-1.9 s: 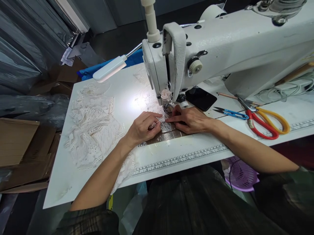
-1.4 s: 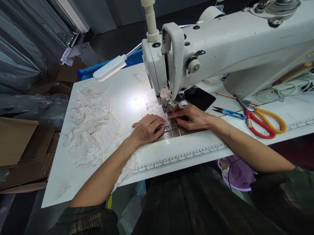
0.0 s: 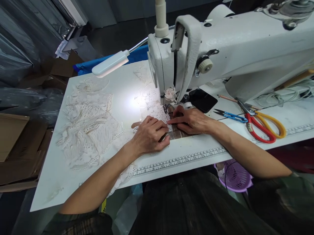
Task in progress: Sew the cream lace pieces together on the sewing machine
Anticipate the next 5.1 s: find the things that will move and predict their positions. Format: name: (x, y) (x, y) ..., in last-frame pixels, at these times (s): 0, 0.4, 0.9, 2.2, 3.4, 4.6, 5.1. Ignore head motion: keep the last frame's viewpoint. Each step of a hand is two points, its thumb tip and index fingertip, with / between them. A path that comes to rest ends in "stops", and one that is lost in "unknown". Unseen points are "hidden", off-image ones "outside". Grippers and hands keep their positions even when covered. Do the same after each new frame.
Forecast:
large cream lace piece: (125, 145) (122, 145) (122, 144) (124, 143) (116, 168) (171, 137) (173, 149)
blue thread snips: (232, 116) (232, 116) (232, 116) (232, 116) (232, 116) (232, 116) (225, 124)
left hand: (169, 136)/(169, 132) (166, 133)/(168, 127) (165, 131)/(167, 121) (167, 128)/(165, 112) (143, 129)/(139, 131) (163, 150)/(158, 152) (167, 156)/(169, 149)
right hand: (176, 125)/(167, 124) (175, 124)/(166, 118) (174, 123)/(166, 115) unknown

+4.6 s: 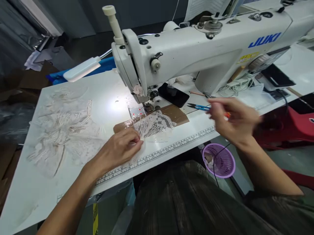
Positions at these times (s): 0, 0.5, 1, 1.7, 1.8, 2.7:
large cream lace piece: (150, 131) (150, 140) (140, 137) (135, 138) (136, 138) (126, 153)
blue thread snips: (201, 108) (196, 114) (154, 130) (140, 133) (139, 133) (187, 106)
left hand: (143, 143)/(140, 146) (144, 146)/(148, 141) (141, 139)/(142, 123) (141, 139)/(142, 122) (141, 139)/(142, 121) (142, 125)/(141, 127)
right hand: (210, 108)/(201, 105) (194, 115)/(193, 116) (155, 128)/(159, 139) (142, 133)/(145, 136) (142, 133)/(146, 136) (152, 132)/(148, 119)

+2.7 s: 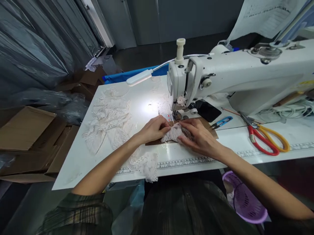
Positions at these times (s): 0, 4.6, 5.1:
small cream lace piece: (162, 101) (158, 120) (157, 119)
left hand: (172, 130)/(169, 131) (162, 115)/(157, 118) (160, 113)/(156, 114)
right hand: (180, 138)/(177, 126) (166, 120)/(166, 117) (166, 115)/(165, 122)

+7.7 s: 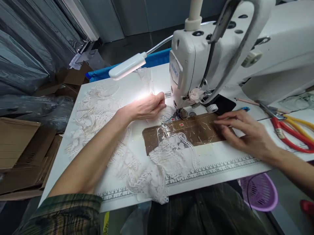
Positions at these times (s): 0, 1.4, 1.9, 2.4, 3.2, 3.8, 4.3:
small cream lace piece: (164, 114) (160, 121) (160, 124) (163, 129) stops
red and yellow scissors: (287, 127) (287, 127) (273, 133) (256, 141) (198, 128) (196, 126) (200, 127)
left hand: (164, 108)/(162, 110) (155, 115)/(155, 101) (163, 117)/(163, 102) (170, 120)/(169, 102) (173, 124)/(172, 101) stops

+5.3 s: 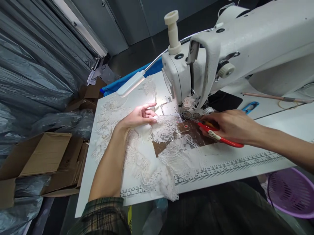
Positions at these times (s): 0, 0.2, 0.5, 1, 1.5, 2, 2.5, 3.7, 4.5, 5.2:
large cream lace piece: (164, 168) (164, 168) (164, 168) (164, 168) (167, 166) (164, 169) (166, 158) (170, 160) (170, 159) (169, 162)
small cream lace piece: (165, 128) (165, 126) (165, 115) (173, 111) (160, 95) stops
red and yellow scissors: (211, 129) (213, 131) (256, 123) (294, 110) (303, 114) stops
left hand: (157, 123)/(157, 104) (157, 120)/(156, 104) (158, 112)/(156, 105) (171, 108)/(174, 108) (186, 148)/(179, 149) (184, 143)/(171, 125) (173, 135)/(165, 123) (184, 136)/(175, 125) (185, 139)/(176, 124) (185, 142)/(184, 144)
right hand: (202, 128)/(203, 125) (206, 130)/(204, 127) (247, 126)/(243, 112) (299, 115)/(304, 98) (212, 146)/(203, 125) (186, 130)/(184, 138) (177, 133)/(175, 125) (186, 138)/(185, 135) (187, 138)/(187, 138) (184, 142)/(188, 141)

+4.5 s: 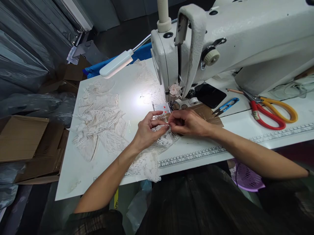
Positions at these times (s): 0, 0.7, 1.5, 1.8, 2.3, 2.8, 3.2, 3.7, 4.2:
large cream lace piece: (155, 147) (153, 149) (150, 152) (151, 150) (152, 146) (152, 146) (153, 148) stops
left hand: (170, 128)/(163, 114) (169, 131)/(169, 132) (164, 133)/(163, 137) (168, 132)/(166, 127) (166, 126)/(164, 126) (170, 130)/(162, 115) (171, 134)/(166, 119) stops
right hand: (172, 128)/(172, 127) (169, 130)/(172, 129) (189, 130)/(188, 129) (190, 126)/(188, 120) (169, 131)/(173, 131) (169, 129)/(171, 129) (167, 122)/(172, 125) (169, 129)/(174, 132) (175, 135)/(176, 134)

